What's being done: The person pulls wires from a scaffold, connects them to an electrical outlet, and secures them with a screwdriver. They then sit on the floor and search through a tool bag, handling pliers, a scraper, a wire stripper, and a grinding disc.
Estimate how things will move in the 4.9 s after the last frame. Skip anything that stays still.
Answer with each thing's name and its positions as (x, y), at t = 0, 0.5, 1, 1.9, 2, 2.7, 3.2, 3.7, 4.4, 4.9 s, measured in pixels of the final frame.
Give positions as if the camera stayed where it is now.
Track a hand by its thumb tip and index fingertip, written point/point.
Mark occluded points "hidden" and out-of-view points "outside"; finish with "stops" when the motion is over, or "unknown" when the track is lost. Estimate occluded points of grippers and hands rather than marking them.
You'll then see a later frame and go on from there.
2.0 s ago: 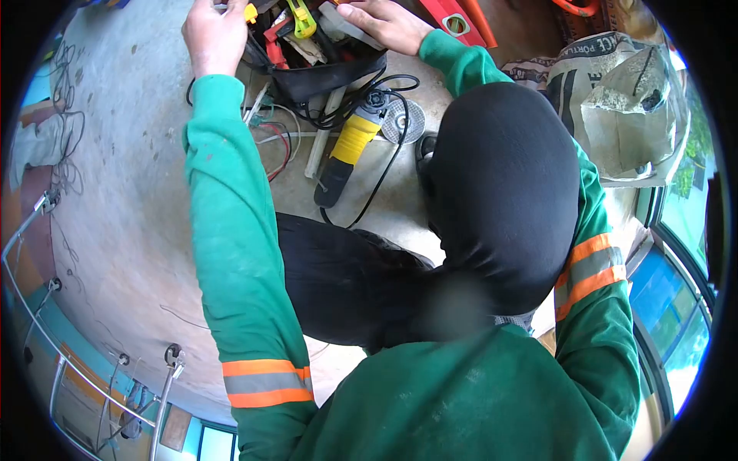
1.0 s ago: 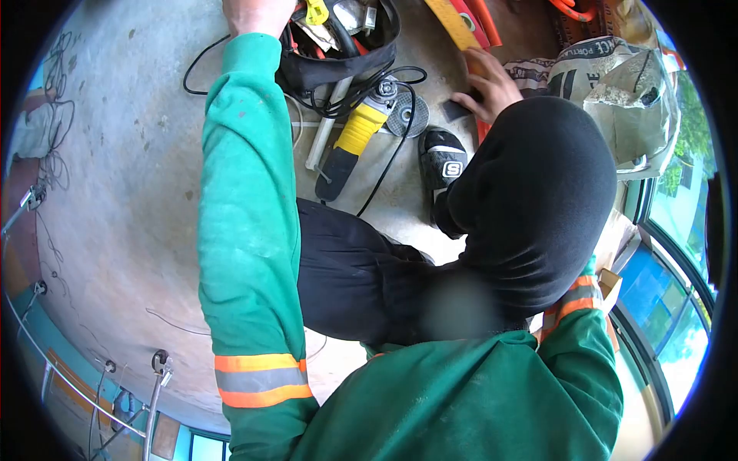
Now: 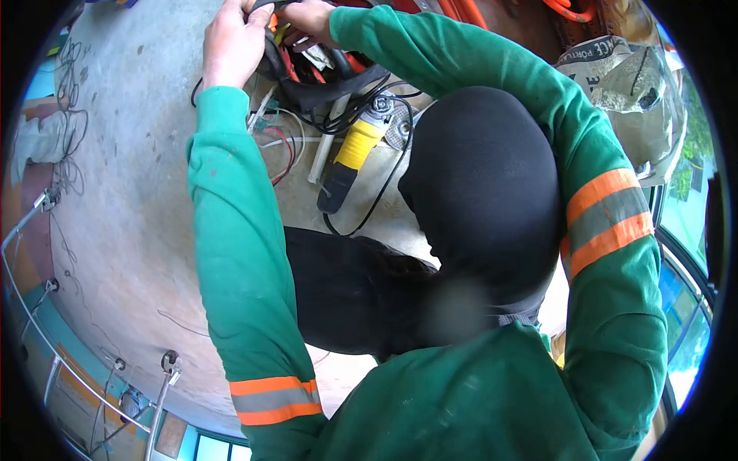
black fabric tool bag: (323, 55) (277, 26) (290, 37) (289, 44) (292, 41) (289, 32) (299, 27) (296, 37) stops
try square with yellow blade: (409, 67) (399, 56) stops
black riveter pliers with orange handles: hidden hidden (317, 25) (311, 15) (331, 7) (291, 42) (292, 55) (301, 78) (374, 75) (410, 95)
left hand: (265, 8)/(254, 12) (328, 36)/(312, 29) (239, 24)/(229, 24) (234, 41)/(232, 26) (243, 40)/(241, 22) (296, 111)/(312, 100) (305, 143)/(318, 118) (295, 125)/(297, 98) (377, 113)/(375, 97) (424, 111)/(407, 99)
right hand: (267, 25)/(272, 28) (308, 41)/(302, 37) (310, 30)/(315, 22) (304, 7)/(307, 5) outside/(329, 4) outside outside (278, 0)/outside (421, 140)/(442, 84) (416, 158)/(442, 78)

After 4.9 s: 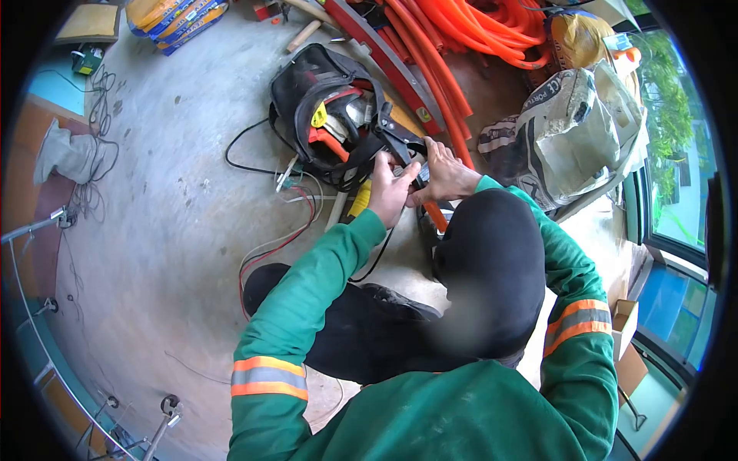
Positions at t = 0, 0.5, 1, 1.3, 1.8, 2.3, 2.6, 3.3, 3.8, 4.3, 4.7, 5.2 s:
black riveter pliers with orange handles: (406, 156) (448, 156) (450, 159) (431, 163) (428, 162) stops
red squeegee scraper with black handle: (345, 115) (345, 115) (345, 115) (345, 115) (345, 115) (345, 115) (345, 115) (345, 115) (345, 115) (348, 96) (353, 85) (367, 106)
yellow-handled putty knife: (319, 114) (319, 114) (319, 114) (319, 114) (315, 119) (338, 93) (352, 78) (366, 72) (334, 91) (317, 87) stops
left hand: (416, 165)/(404, 158) (303, 121)/(290, 106) (283, 93)/(278, 86) (271, 96)/(269, 94) (279, 100)/(274, 98) (290, 86)/(285, 81) (284, 85)/(278, 82) (295, 79)/(296, 77) (295, 66)/(294, 66) (297, 69)/(297, 67) (294, 75)/(293, 73) (290, 79)/(289, 75)
right hand: (413, 202)/(428, 140) (458, 182)/(470, 162) (456, 192)/(467, 174) (459, 181)/(467, 163) (326, 134)/(306, 115) (354, 96)/(330, 84) (369, 86)/(355, 71) (385, 78)/(381, 66) (345, 101)/(337, 86) (342, 125)/(346, 100) (369, 86)/(355, 84) (398, 109)/(377, 108)

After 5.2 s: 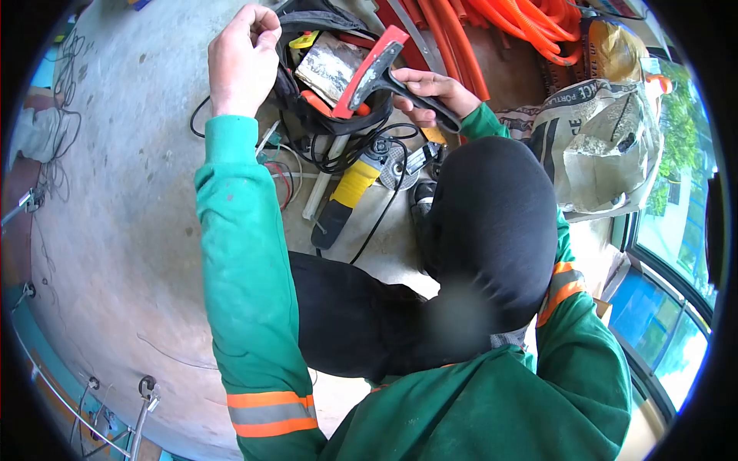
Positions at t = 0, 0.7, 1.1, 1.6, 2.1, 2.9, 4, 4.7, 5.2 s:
black fabric tool bag: (332, 71) (318, 57) (318, 57) (339, 72) (334, 73) (313, 85) (331, 87) (343, 82) (341, 80)
red squeegee scraper with black handle: (381, 78) (367, 80) (397, 88) (428, 86) (446, 177) hidden (425, 185) stops
wide plaster-stained metal scraper: (330, 67) (330, 67) (330, 67) (330, 67) (330, 67) (332, 57) (436, 144) stops
yellow-handled putty knife: (303, 40) (303, 40) (303, 40) (303, 40) (303, 40) (303, 40) (303, 40) (297, 47) (335, 80)
left hand: (272, 31)/(271, 26) (339, 59)/(341, 55) (371, 64)/(374, 64) (331, 58)/(331, 39) (294, 53)/(314, 16) (265, 71)/(288, 33) (270, 49)/(290, 19) (282, 42)/(300, 13) (279, 33)/(292, 5)
right hand: (415, 85)/(386, 79) (403, 108)/(386, 75) (425, 113)/(414, 82) (445, 110)/(443, 84) (449, 186)/(453, 176) (360, 70)/(334, 45) (446, 173)/(428, 145) (315, 50)/(307, 43) (346, 74)/(326, 61)

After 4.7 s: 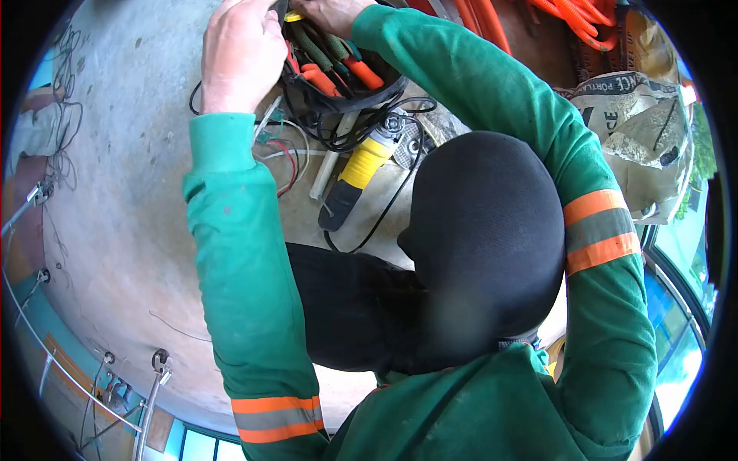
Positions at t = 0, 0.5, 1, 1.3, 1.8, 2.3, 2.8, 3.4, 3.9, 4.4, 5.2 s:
black fabric tool bag: (340, 55) (339, 53) (332, 58) (332, 58) (332, 70) (325, 79) (340, 73) (328, 76) (338, 56) (321, 47) (321, 47)
yellow-handled putty knife: (295, 16) (338, 51) (355, 56) (372, 12) (451, 147) (431, 152) stops
gray-handled screwdriver: hidden hidden hidden hidden hidden hidden hidden hidden (417, 18) (421, 84) (429, 105)
left hand: (262, 14)/outside (261, 4)/outside (254, 7)/outside (252, 11)/outside (277, 7)/outside (286, 9)/outside (296, 0)/outside (281, 21)/outside (281, 8)/outside (376, 123)/(375, 75) (413, 128)/(405, 115)
right hand: (316, 18)/(308, 11) (352, 43)/(328, 30) (367, 52)/(347, 38) (378, 23)/(369, 8) (463, 150)/(446, 131) (347, 25)/(351, 14) outside outside (517, 50)/(503, 50) (494, 55)/(477, 49) (464, 63)/(441, 63)

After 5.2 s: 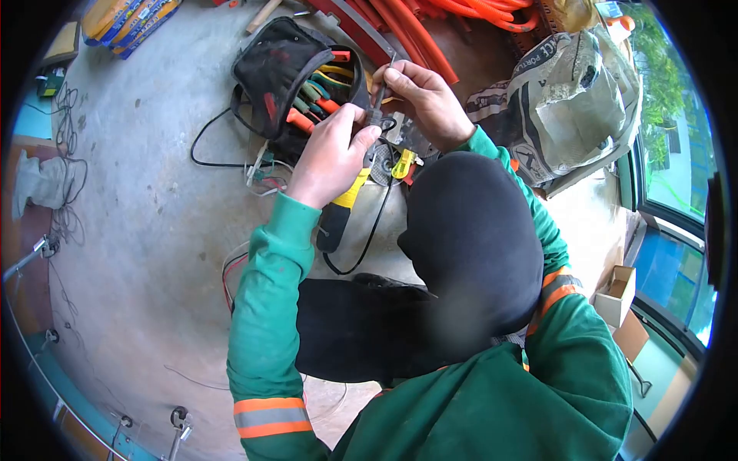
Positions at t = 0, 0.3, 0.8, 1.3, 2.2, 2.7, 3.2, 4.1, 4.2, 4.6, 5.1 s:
black fabric tool bag: (300, 85) (304, 88) (313, 91) (318, 84) (310, 97) (307, 97) (311, 96) (304, 90) stops
gray-handled screwdriver: (376, 108) (422, 106) (424, 156) hidden hidden hidden hidden hidden hidden hidden hidden
metal wire stripper with red handles: hidden hidden hidden hidden hidden (329, 93) (344, 109) (283, 9) (289, 9) outside outside
left hand: (369, 128)/(362, 122) (301, 107)/(305, 81) (260, 70)/(264, 27) (259, 63)/(270, 27) (255, 70)/(263, 32) (249, 70)/(256, 33) (255, 77)/(264, 40) (284, 58)/(280, 40) (286, 58)/(278, 35) (251, 77)/(248, 59) (211, 41)/(207, 32)
right hand: (391, 71)/(377, 77) (434, 81)/(438, 80) (441, 152)/(446, 150) (300, 61)/(304, 51) (321, 59)/(321, 56) (356, 94)/(358, 79) (377, 122)/(366, 108) (308, 40)/(256, 27) (289, 49)/(267, 33) (300, 24)/(296, 24) (307, 24)/(293, 9)

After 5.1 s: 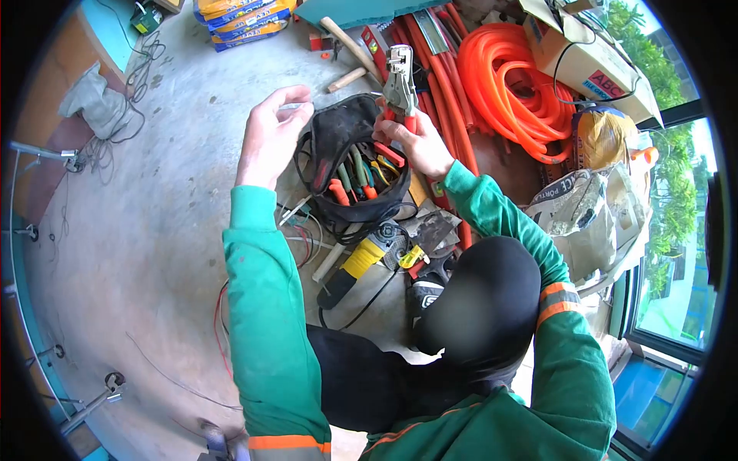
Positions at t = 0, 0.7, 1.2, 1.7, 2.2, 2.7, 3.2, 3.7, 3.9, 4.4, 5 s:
metal wire stripper with red handles: (400, 97) (445, 118) (439, 124) (461, 169) (460, 258) (450, 258) stops
left hand: (312, 107)/(310, 94) (414, 424)/(408, 408) (404, 435)/(400, 429) (391, 446)/(386, 441) (357, 199)/(360, 183) (328, 148)/(353, 113) (316, 144)/(334, 116) (331, 139)/(350, 109) (342, 136)/(364, 109) (337, 144)/(359, 114) (330, 140)/(348, 111)
right hand: (383, 124)/(377, 104) (432, 127)/(429, 127) (433, 140)/(437, 145) (461, 194)/(466, 199) (457, 276)/(474, 249) (387, 185)/(378, 172) (348, 161)/(374, 135) (376, 155)/(375, 155) (394, 141)/(395, 140) (397, 147)/(399, 135) (381, 137)/(387, 122)

